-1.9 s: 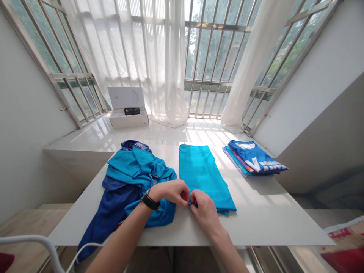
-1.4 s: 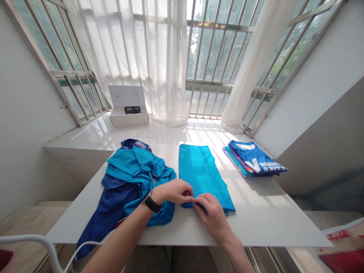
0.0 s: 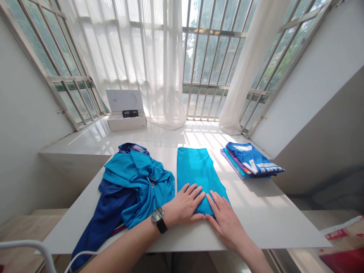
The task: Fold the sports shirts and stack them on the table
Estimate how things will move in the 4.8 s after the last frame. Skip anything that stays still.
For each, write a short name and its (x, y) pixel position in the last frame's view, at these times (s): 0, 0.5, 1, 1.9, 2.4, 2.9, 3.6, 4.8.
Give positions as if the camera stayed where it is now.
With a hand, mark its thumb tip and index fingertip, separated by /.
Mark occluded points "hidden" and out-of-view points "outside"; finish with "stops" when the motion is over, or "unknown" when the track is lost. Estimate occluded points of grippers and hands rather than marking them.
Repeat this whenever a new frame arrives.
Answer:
turquoise sports shirt: (199, 178) (199, 176) (197, 172) (198, 170) stops
left hand: (207, 218)/(207, 194) (199, 202)/(198, 202) (197, 203)/(197, 180) (179, 173)/(180, 171) (186, 171)/(183, 174) (185, 169)/(183, 172) (193, 176)/(192, 176) (193, 171)/(188, 178)
right hand: (205, 215)/(204, 196) (209, 210)/(208, 196) (209, 182)/(210, 187) (211, 177)/(213, 175) (209, 172)/(210, 176) (209, 171)/(210, 177) (202, 175)/(202, 179) (203, 173)/(205, 178)

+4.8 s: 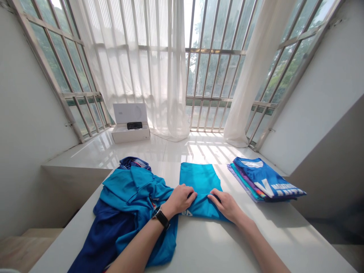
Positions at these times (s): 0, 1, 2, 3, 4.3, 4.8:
left hand: (197, 192)/(193, 200) (192, 190)/(188, 194) (190, 190)/(186, 193) (192, 194)/(188, 195) stops
right hand: (209, 195)/(212, 201) (214, 192)/(216, 198) (217, 193)/(220, 198) stops

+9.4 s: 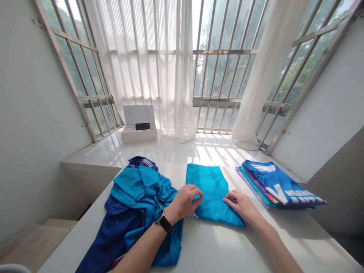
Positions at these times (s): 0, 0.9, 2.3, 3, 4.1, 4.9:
left hand: (201, 198)/(203, 199) (205, 208)/(204, 208) (198, 197)/(193, 196) (198, 195)/(189, 199) (190, 191)/(186, 196) (195, 190)/(192, 192)

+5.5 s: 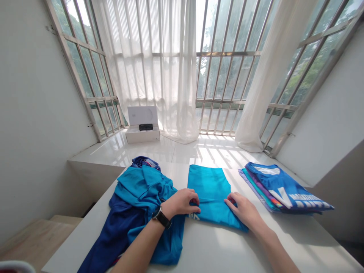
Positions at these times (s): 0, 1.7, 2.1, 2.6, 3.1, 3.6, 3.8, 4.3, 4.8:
turquoise sports shirt: (212, 196) (211, 197) (210, 193) (210, 190) (213, 195) (206, 189) (205, 188) (207, 186) (207, 185)
left hand: (202, 213)/(199, 207) (216, 223)/(221, 222) (200, 201)/(199, 194) (208, 214)/(205, 201) (209, 223)/(213, 214) (212, 213)/(213, 213) (210, 212)/(211, 209) (202, 208)/(204, 203) (205, 208)/(204, 206)
right hand: (226, 199)/(228, 203) (230, 200)/(231, 206) (226, 200)/(226, 197) (235, 194)/(234, 188) (232, 194)/(231, 189) (214, 207)/(212, 198) (211, 220)/(207, 201) (221, 207)/(216, 196) (226, 205)/(220, 203)

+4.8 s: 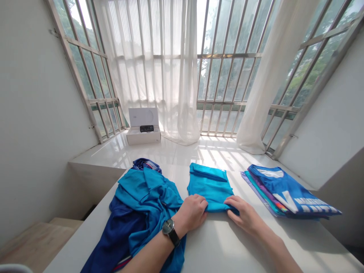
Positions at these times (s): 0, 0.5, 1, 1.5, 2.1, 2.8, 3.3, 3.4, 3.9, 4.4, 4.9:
turquoise sports shirt: (209, 188) (210, 188) (211, 187) (211, 187) (212, 192) (212, 195) (212, 195) (212, 195) (214, 195) (212, 195) (212, 198)
left hand: (207, 212)/(207, 210) (201, 209)/(206, 206) (202, 199)/(204, 196) (197, 210)/(204, 199) (197, 194)/(196, 190) (196, 192)/(192, 194) (187, 185)/(188, 191) (188, 184)/(188, 191) (194, 199)/(193, 195) (200, 193)/(201, 193) (198, 194)/(198, 196)
right hand: (229, 209)/(223, 207) (228, 208)/(225, 206) (229, 211)/(222, 206) (229, 205)/(227, 202) (227, 199)/(227, 195) (228, 201)/(235, 207) (230, 201)/(242, 214) (230, 201)/(241, 214) (233, 200)/(241, 213) (228, 200)/(227, 201) (230, 199)/(232, 204)

